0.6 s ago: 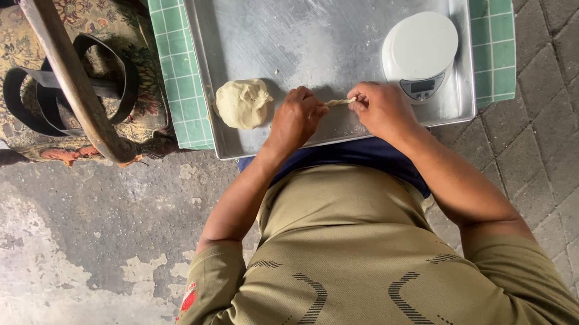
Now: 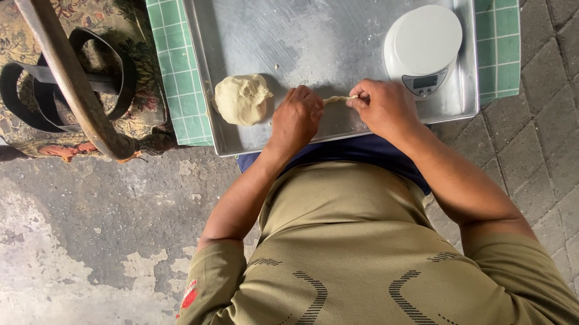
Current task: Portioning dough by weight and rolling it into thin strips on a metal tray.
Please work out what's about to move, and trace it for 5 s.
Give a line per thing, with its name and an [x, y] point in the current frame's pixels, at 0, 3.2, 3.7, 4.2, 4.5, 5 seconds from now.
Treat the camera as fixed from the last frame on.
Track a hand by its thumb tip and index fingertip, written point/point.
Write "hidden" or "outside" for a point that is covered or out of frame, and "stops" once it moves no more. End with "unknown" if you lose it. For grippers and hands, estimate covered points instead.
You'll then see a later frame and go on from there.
twisted dough strip: [337, 98] hidden outside outside outside hidden
left hand: [321, 114]/[318, 108] outside [200, 49]/[199, 56] [152, 107]/[131, 88] [148, 97]/[148, 102] [271, 122]/[225, 64]

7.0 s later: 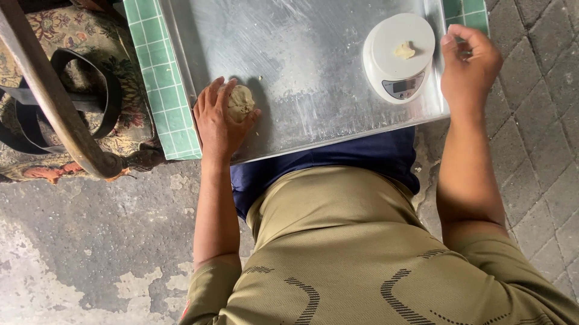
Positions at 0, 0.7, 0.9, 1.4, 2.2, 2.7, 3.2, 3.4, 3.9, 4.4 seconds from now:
small dough portion: [404, 51] [404, 51] [404, 51] [393, 55] [334, 98] [351, 88] [408, 41] stops
left hand: [257, 111]/[234, 82] [256, 111]/[234, 82] [256, 111]/[233, 82] [252, 106]/[229, 77] [328, 107]/[327, 101] [287, 102]/[288, 99] [221, 106]/[227, 94] [232, 109]/[227, 89] [249, 102]/[227, 81] [249, 100]/[228, 81]
right hand: [446, 38]/[448, 29] [445, 39]/[444, 31] [440, 40]/[443, 29] [396, 60]/[403, 54] [334, 102]/[337, 92] [350, 95]/[357, 84] [410, 46]/[416, 35] [445, 33]/[440, 25] [451, 35]/[441, 26] [454, 34]/[442, 26]

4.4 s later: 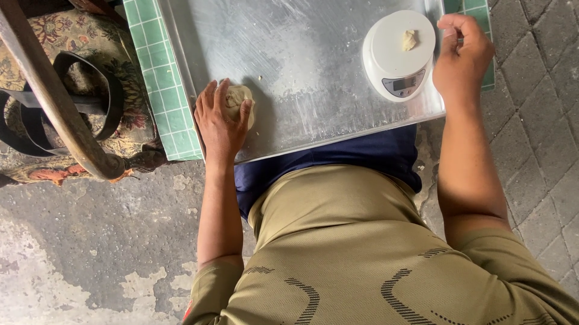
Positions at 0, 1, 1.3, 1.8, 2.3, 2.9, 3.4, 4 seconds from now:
small dough portion: [410, 40] [421, 40] [401, 57] [311, 102] hidden hidden hidden [307, 107]
left hand: [248, 100]/[227, 80] [249, 100]/[226, 80] [242, 103]/[198, 69] [316, 108]/[311, 94] [319, 111]/[312, 91] [316, 109]/[310, 95] stops
right hand: [454, 29]/[442, 22] [424, 40]/[428, 31] [402, 53]/[399, 48] [312, 95]/[315, 89] [309, 98]/[307, 88] [307, 97]/[306, 108] [303, 104]/[308, 122] [308, 99]/[304, 118]

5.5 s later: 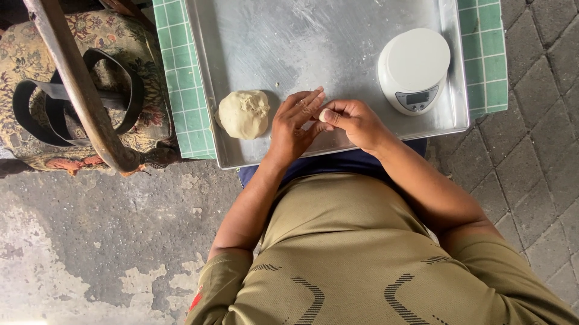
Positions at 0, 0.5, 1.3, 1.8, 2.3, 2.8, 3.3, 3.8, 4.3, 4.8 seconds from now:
left hand: [334, 122]/[327, 95] [331, 118]/[330, 102] [334, 120]/[330, 105] [325, 117]/[322, 102] [245, 47]/[204, 17] [230, 29]/[181, 9] stops
right hand: [322, 110]/[317, 120] [324, 107]/[324, 126] [319, 109]/[304, 110] [317, 119]/[313, 105] [309, 80]/[313, 50] [278, 47]/[283, 11] [278, 58]/[283, 20] [291, 85]/[288, 52] [294, 107]/[289, 72] [287, 102]/[283, 65]

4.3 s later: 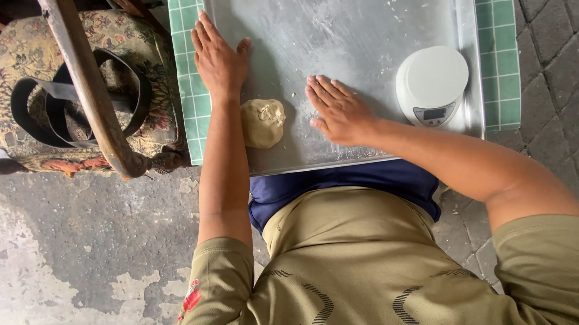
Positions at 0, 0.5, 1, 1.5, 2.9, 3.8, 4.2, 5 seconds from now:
small dough portion: hidden hidden hidden [325, 76] hidden hidden [340, 96] [338, 97]
left hand: [250, 38]/[198, 13] [250, 37]/[199, 12] [251, 37]/[200, 14] [242, 26]/[206, 5] [327, 108]/[327, 80] [334, 124]/[328, 93] [334, 128]/[328, 98] [335, 129]/[329, 99]
right hand: [311, 120]/[307, 85] [304, 115]/[301, 77] [295, 104]/[297, 61] [307, 40]/[295, 19] [344, 110]/[333, 80] [352, 124]/[340, 87] [347, 124]/[345, 93] [350, 127]/[336, 98]

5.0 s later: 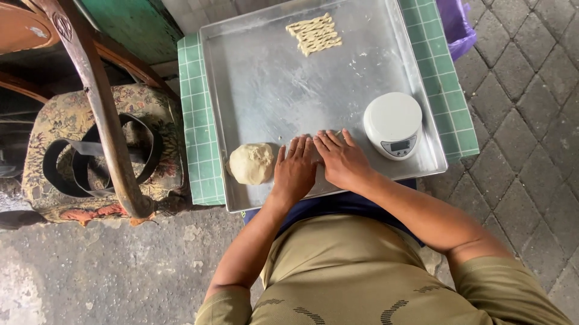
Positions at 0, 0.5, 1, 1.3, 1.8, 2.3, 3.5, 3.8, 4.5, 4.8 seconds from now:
small dough portion: [313, 136] [312, 139] [318, 147] [316, 147] [320, 152] [319, 153] [320, 156] [322, 157] [317, 159] [317, 149]
left hand: [316, 165]/[309, 140] [316, 165]/[307, 140] [296, 157]/[293, 139] [298, 158]/[295, 149] [297, 159]/[294, 155] [314, 162]/[312, 160] [312, 154]/[311, 152] [317, 157]/[316, 153] [312, 161]/[311, 157] [319, 153]/[316, 146]
right hand: [326, 161]/[313, 138] [327, 162]/[316, 139] [341, 148]/[336, 129] [335, 159]/[334, 141] [340, 154]/[339, 147] [331, 157]/[331, 155] [325, 166]/[328, 162] [331, 160]/[333, 152] [327, 165]/[324, 159] [318, 147]/[318, 144]

